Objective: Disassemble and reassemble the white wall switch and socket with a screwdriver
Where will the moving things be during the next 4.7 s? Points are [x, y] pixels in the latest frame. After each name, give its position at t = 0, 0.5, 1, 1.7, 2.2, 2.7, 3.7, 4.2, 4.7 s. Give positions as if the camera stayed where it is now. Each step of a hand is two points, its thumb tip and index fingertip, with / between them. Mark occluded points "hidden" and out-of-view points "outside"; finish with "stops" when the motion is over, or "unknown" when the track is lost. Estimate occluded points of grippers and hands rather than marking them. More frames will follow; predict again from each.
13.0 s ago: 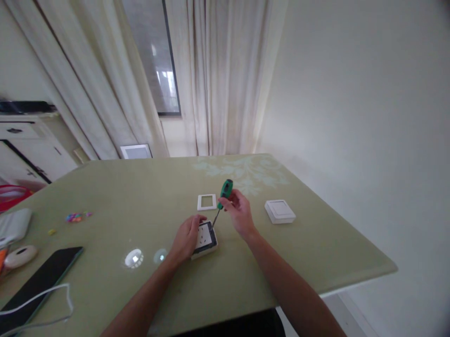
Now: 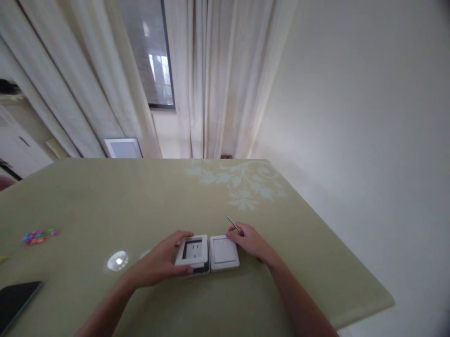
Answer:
green-handled screwdriver: [239, 230] [251, 245] [246, 236] [243, 241] [223, 201] [222, 207] [202, 219] [203, 210] [194, 217]
white wall socket: [194, 257] [194, 257] [194, 257] [194, 257] [194, 257] [187, 253] stops
white square cover frame: [192, 250] [175, 218] [172, 222] [174, 214] stops
white square cover frame: [224, 250] [224, 251] [224, 251] [223, 245] [210, 209] [205, 203] stops
left hand: [190, 265]/[193, 235] [176, 230]/[173, 210] [170, 233]/[174, 217] [172, 226]/[178, 223] [185, 234]/[190, 225] [182, 271]/[196, 237] [184, 266]/[186, 234] stops
right hand: [227, 234]/[229, 234] [234, 225]/[231, 229] [230, 246]/[229, 227] [227, 267]/[224, 231] [214, 216]/[214, 202] [220, 214]/[210, 203] [209, 222]/[202, 222] [198, 220]/[194, 201] [190, 229]/[183, 209]

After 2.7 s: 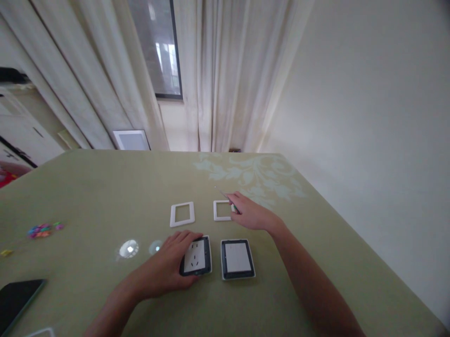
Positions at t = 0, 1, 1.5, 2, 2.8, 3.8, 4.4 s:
green-handled screwdriver: [234, 206] [213, 222] [216, 213] [204, 221] [205, 222] [205, 223] [204, 225]
left hand: [191, 275]/[205, 239] [192, 269]/[195, 235] stops
right hand: [231, 214]/[220, 201] [221, 226]/[213, 226] [210, 225]/[205, 202] [200, 234]/[191, 210] [203, 232]/[191, 211] [202, 234]/[191, 214] [197, 239]/[192, 218]

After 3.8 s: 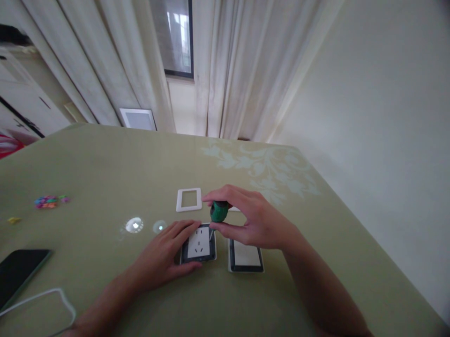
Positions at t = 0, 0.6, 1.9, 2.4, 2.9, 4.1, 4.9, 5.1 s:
green-handled screwdriver: [218, 214] [216, 217] [221, 218] [219, 220] [217, 225] [218, 223] [219, 220] [221, 218]
right hand: [214, 226]/[203, 203] [208, 230]/[203, 207] [210, 208]/[220, 209] [205, 221]/[209, 217] [206, 225]/[214, 222] [206, 227]/[206, 213] [211, 224]/[208, 214] [213, 212]/[215, 207]

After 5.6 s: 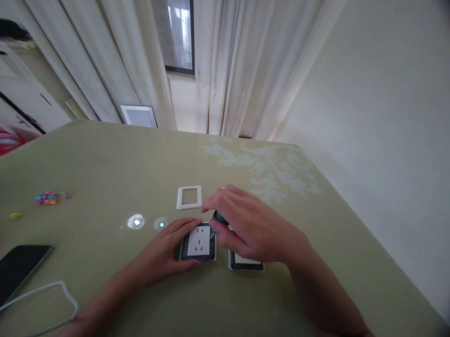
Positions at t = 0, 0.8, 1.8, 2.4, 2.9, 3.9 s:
left hand: [195, 259]/[201, 222] [196, 259]/[202, 223] [207, 236]/[209, 237] [215, 229]/[211, 234] [212, 229]/[207, 233] [210, 230]/[203, 235]
right hand: [210, 221]/[204, 212] [210, 223]/[208, 212] [216, 225]/[186, 214] [204, 220]/[191, 201] [198, 226]/[193, 200] [198, 227]/[191, 199]

